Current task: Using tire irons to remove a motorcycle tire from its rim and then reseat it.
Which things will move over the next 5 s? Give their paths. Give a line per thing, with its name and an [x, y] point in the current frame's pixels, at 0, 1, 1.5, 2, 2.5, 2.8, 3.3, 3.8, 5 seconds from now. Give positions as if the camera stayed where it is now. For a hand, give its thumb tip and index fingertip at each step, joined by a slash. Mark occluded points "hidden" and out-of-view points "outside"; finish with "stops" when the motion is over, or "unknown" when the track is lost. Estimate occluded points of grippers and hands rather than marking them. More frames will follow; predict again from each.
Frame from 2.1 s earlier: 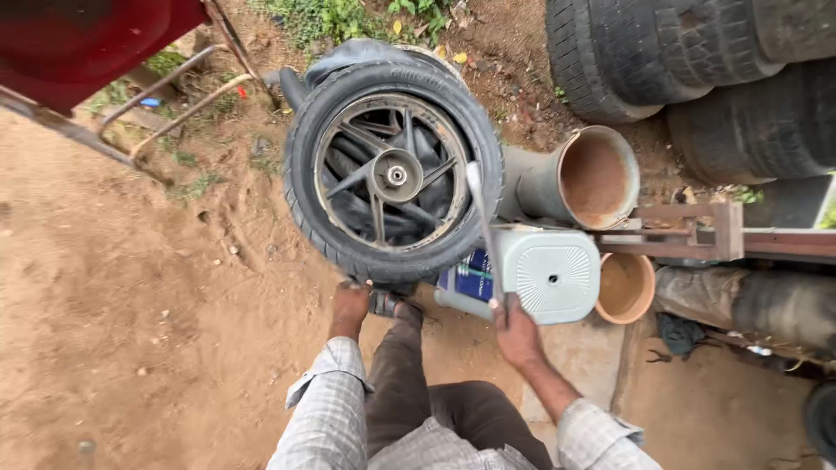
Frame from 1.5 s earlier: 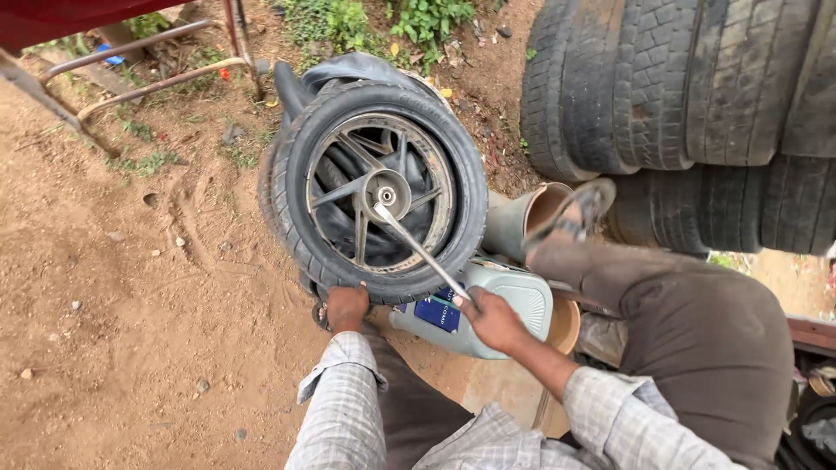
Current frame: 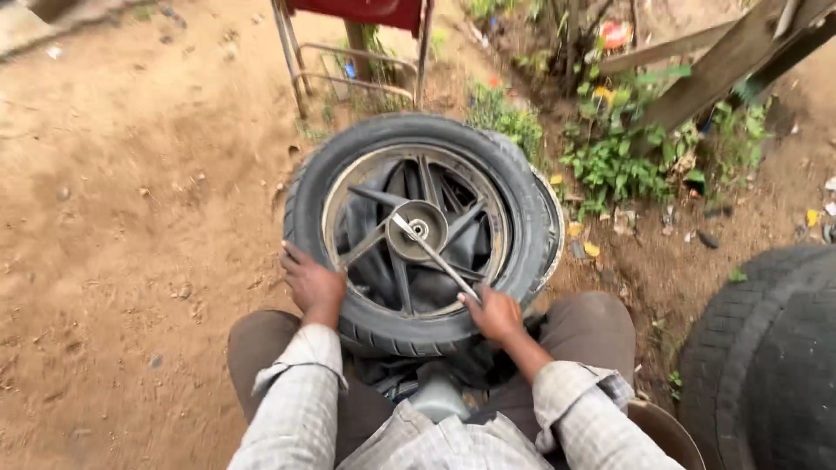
metal tire iron: [439, 261] [546, 209] [465, 163] [496, 162] [523, 182] [507, 198] [529, 199] [536, 206] [512, 229]
left hand: [344, 266]/[278, 242] [356, 288]/[288, 283] [352, 293]/[290, 289] [351, 292]/[288, 287] [354, 293]/[291, 287] [356, 291]/[293, 285] stops
right hand: [461, 288]/[481, 290] [520, 204]/[528, 226] [440, 137]/[457, 161] [465, 156]/[483, 175] [493, 179]/[506, 200] [486, 195]/[501, 210] [501, 194]/[513, 211] [504, 203]/[517, 223] [488, 223]/[496, 236]

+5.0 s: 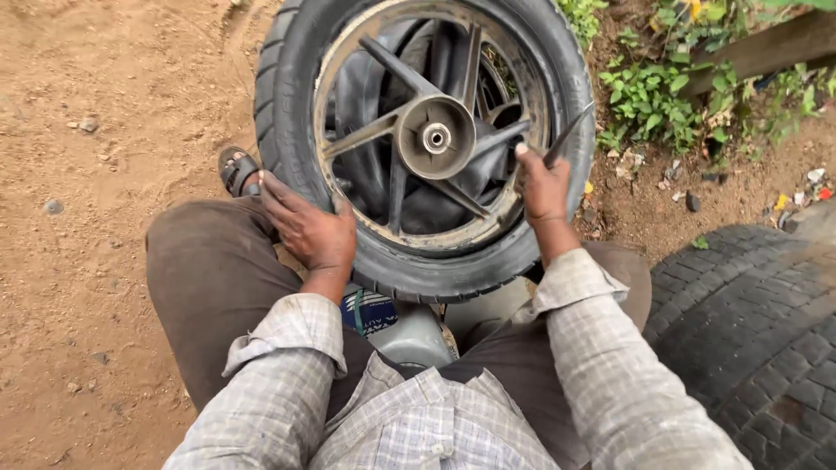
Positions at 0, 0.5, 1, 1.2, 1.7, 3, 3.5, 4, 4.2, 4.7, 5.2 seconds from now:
motorcycle wheel with black tire: [434, 137] [421, 129] [428, 139] [431, 132] [430, 130] [429, 152] [425, 153] [426, 155] [430, 145] stops
metal tire iron: [549, 159] [532, 171] [523, 185] [523, 187] [525, 186] [660, 151] [654, 174] [665, 182] [535, 202] stops
left hand: [337, 199]/[255, 175] [335, 192]/[248, 170] [350, 189]/[285, 147] [413, 217]/[387, 191] [439, 306]/[423, 252] [442, 330]/[420, 263] [439, 327]/[421, 267] [438, 326]/[422, 269] [434, 326]/[422, 270] [437, 324]/[425, 271] [439, 320]/[426, 267]
right hand: [519, 145]/[525, 163] [509, 151]/[515, 170] [502, 177]/[497, 197] [500, 180]/[496, 194] [505, 170]/[504, 192] [627, 116]/[598, 171] [623, 135]/[596, 181] [634, 141]/[606, 189] [514, 183]/[514, 212] [520, 183]/[516, 211] [511, 196]/[553, 176]

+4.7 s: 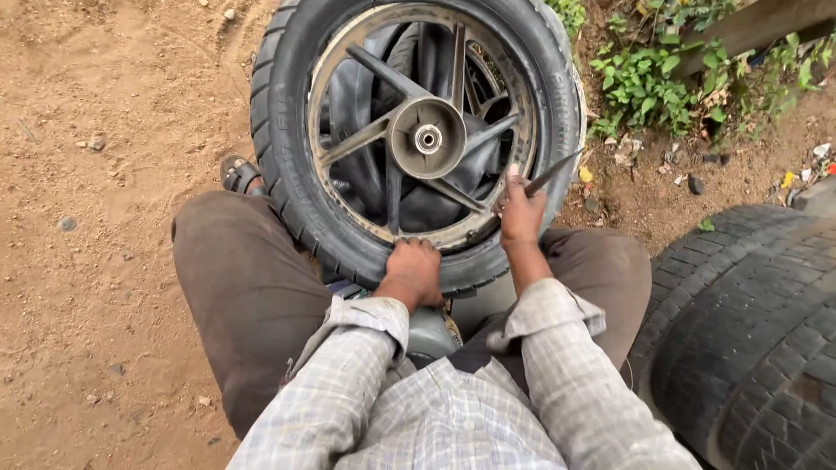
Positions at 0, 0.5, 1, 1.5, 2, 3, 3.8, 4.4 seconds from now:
motorcycle wheel with black tire: [426, 138] [431, 136] [429, 133] [430, 130] [427, 128] [434, 141] [426, 107] [424, 103]
metal tire iron: [529, 191] [528, 189] [523, 194] [517, 189] [624, 208] [596, 237] [581, 201] [547, 231]
left hand: [442, 309]/[429, 260] [445, 306]/[429, 256] [442, 301]/[428, 254] [446, 300]/[431, 252] [458, 296]/[438, 249] [306, 140]/[312, 145] [299, 178]/[287, 198] [423, 202]/[402, 204]
right hand: [513, 167]/[511, 194] [505, 181]/[545, 158] [499, 178]/[501, 189] [495, 174]/[495, 193] [612, 172]/[588, 191] [608, 199]/[594, 206] [556, 169]/[559, 185] [536, 177]/[540, 201]

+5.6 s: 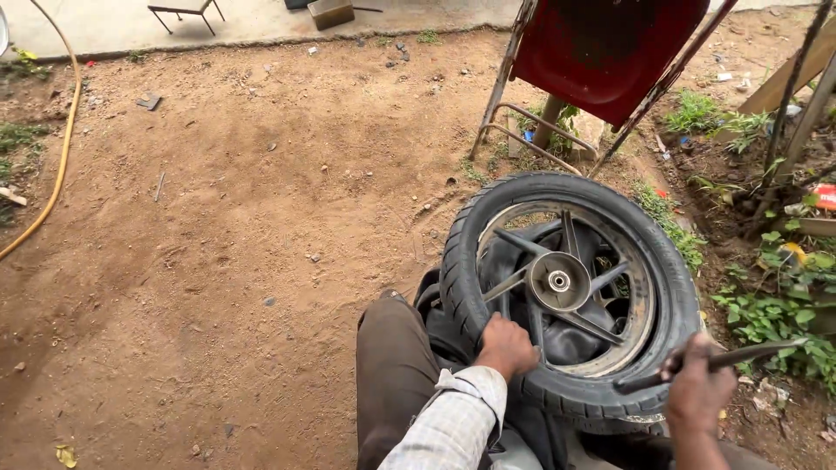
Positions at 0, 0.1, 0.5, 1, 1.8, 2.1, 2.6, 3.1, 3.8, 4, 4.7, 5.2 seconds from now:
metal tire iron: [707, 364] [703, 372] [686, 371] [689, 374] [795, 324] [662, 345] [649, 336] [640, 338] [638, 348] [709, 322] [719, 330] [714, 320]
left hand: [539, 349]/[516, 335] [543, 351]/[519, 334] [538, 349]/[523, 334] [554, 404]/[522, 366] [550, 440]/[519, 375] stops
right hand: [698, 334]/[680, 355] [693, 342]/[680, 357] [670, 344]/[659, 361] [692, 346]/[675, 367] [813, 301]/[777, 335] [652, 316]/[647, 332] [626, 313]/[638, 312] [622, 316]/[617, 341] [619, 319]/[617, 338] [672, 290]/[668, 318] [678, 295]/[672, 326] [689, 290]/[678, 318]

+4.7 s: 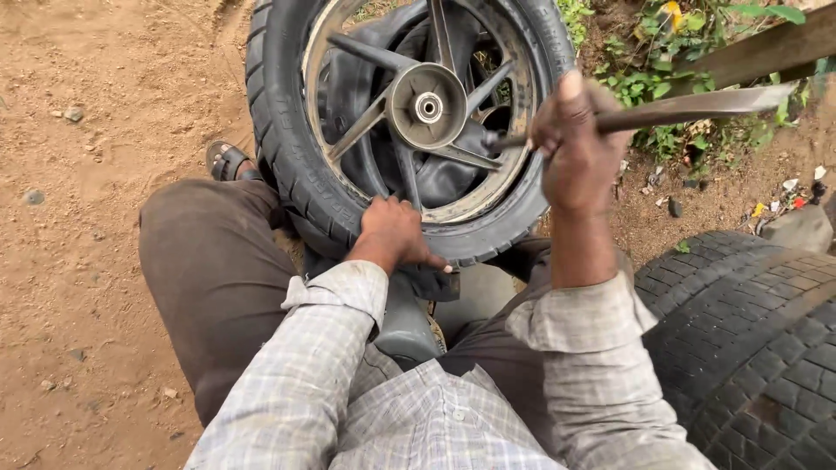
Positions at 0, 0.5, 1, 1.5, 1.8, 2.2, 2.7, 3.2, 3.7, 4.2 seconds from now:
motorcycle wheel with black tire: [426, 107] [422, 106] [427, 108] [421, 86] [425, 101] [426, 99] [433, 108] [431, 99] [435, 98] [423, 95]
metal tire iron: [617, 120] [612, 108] [562, 134] [513, 134] [606, 125] [543, 149] [555, 166] [553, 178] [563, 168] [544, 161]
left hand: [447, 278]/[405, 222] [447, 277]/[404, 220] [447, 272]/[405, 215] [445, 274]/[405, 217] [448, 275]/[403, 218] [447, 271]/[405, 215] [448, 271]/[404, 215] [450, 274]/[407, 218] [453, 268]/[411, 215] [447, 268]/[421, 205]
right hand: [570, 81]/[560, 128] [584, 70]/[568, 116] [540, 104]/[538, 113] [499, 117]/[495, 146] [578, 88]/[562, 129] [534, 106]/[531, 129] [569, 112]/[561, 159] [572, 135]/[562, 169] [585, 113]/[574, 146] [572, 102]/[560, 133]

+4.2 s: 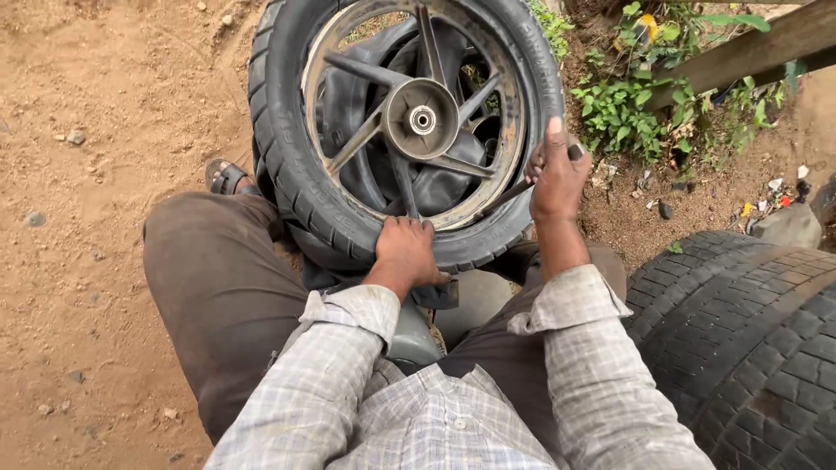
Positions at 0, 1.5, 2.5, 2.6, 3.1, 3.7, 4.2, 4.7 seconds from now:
motorcycle wheel with black tire: [419, 120] [438, 109] [437, 110] [437, 111] [434, 111] [423, 116] stops
left hand: [447, 284]/[420, 223] [365, 164]/[336, 127] [365, 161]/[338, 128] [364, 162]/[337, 129] [361, 163]/[334, 131] [430, 275]/[409, 212] [431, 283]/[410, 224] [445, 271]/[413, 219]
right hand: [559, 124]/[549, 153] [545, 142]/[531, 169] [549, 143]/[534, 171] [550, 144]/[534, 170] [551, 141]/[532, 152] [546, 140]/[532, 170] [544, 140]/[531, 170] [534, 154]/[520, 181]

